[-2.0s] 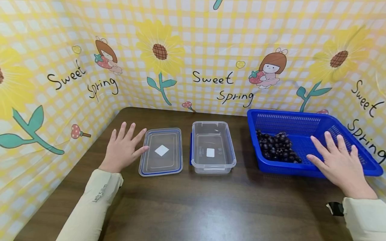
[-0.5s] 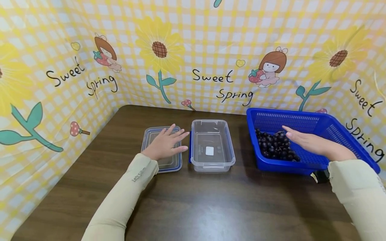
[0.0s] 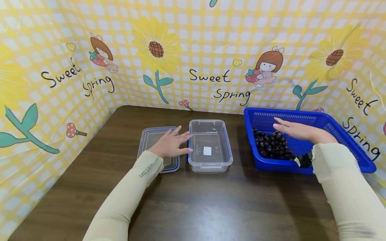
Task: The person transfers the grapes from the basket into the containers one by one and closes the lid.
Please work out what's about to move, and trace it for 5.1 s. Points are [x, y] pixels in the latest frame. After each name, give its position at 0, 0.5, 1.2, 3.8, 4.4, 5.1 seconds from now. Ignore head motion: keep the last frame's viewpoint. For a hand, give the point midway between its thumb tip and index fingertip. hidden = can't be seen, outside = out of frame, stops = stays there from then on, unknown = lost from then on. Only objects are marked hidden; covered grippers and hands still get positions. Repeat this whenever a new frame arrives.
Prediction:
bunch of dark grapes: [279, 146] [279, 146] [279, 146] [284, 138] [282, 132] [283, 128]
right hand: [265, 122] [262, 126] [267, 131] [274, 133] [275, 120] [277, 115]

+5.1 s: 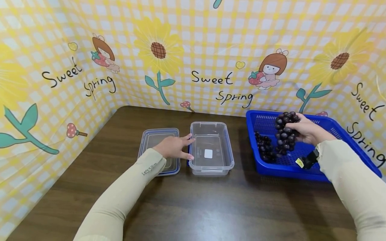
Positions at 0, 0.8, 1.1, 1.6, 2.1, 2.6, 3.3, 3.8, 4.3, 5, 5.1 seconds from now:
bunch of dark grapes: [286, 132] [255, 127] [237, 127] [218, 127] [208, 141] [207, 146] [205, 149] stops
right hand: [280, 118] [248, 113] [233, 113] [214, 115] [205, 131] [204, 139] [203, 143] [201, 143] [203, 141] [207, 142] [208, 142]

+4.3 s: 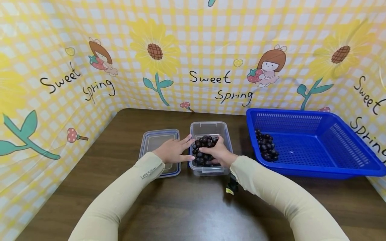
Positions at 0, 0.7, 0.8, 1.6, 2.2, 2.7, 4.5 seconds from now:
right hand: [203, 141] [207, 143] [208, 143] [231, 134] [264, 133] [262, 131] [254, 143]

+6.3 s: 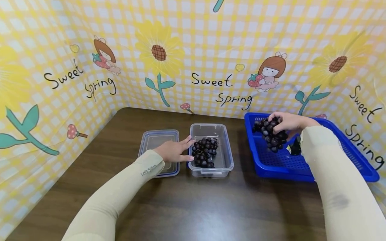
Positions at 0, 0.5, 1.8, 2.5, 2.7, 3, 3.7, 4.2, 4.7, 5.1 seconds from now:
bunch of dark grapes: [271, 134] [269, 125] [222, 131] [219, 143] [218, 144] [218, 146] [215, 148] [213, 149] [214, 148] [219, 148]
right hand: [263, 127] [264, 121] [216, 131] [213, 147] [211, 145] [214, 141] [212, 147] [211, 145] [212, 149] [205, 145]

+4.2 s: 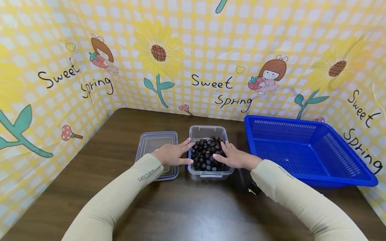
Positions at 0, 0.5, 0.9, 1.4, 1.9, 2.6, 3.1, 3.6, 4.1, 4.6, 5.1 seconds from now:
bunch of dark grapes: [215, 153] [215, 151] [230, 153] stops
clear plastic lid with blue trim: [158, 155] [158, 155] [158, 155] [158, 155] [157, 156] [157, 156] [155, 160] [156, 152] [159, 145] [178, 143] [194, 141]
left hand: [188, 152] [188, 152] [185, 153] [151, 149] [140, 145] [129, 151] [130, 158] [131, 150] [132, 145] [152, 144] [168, 144]
right hand: [211, 148] [212, 151] [205, 147] [177, 155] [163, 171] [167, 172] [169, 172] [169, 168] [176, 159] [194, 157] [208, 157]

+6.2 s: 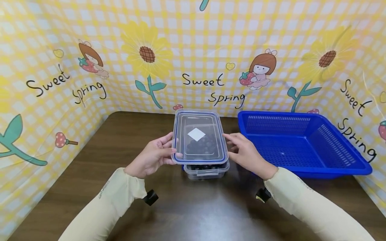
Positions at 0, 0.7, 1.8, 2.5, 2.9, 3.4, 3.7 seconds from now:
clear plastic lid with blue trim: [198, 136] [199, 136] [200, 122] [204, 131] [202, 130] [201, 134] [203, 138]
left hand: [170, 142] [168, 136] [170, 131] [175, 131] [174, 133] [178, 135] [179, 140]
right hand: [216, 144] [220, 139] [220, 122] [219, 120] [217, 125] [214, 138] [216, 140]

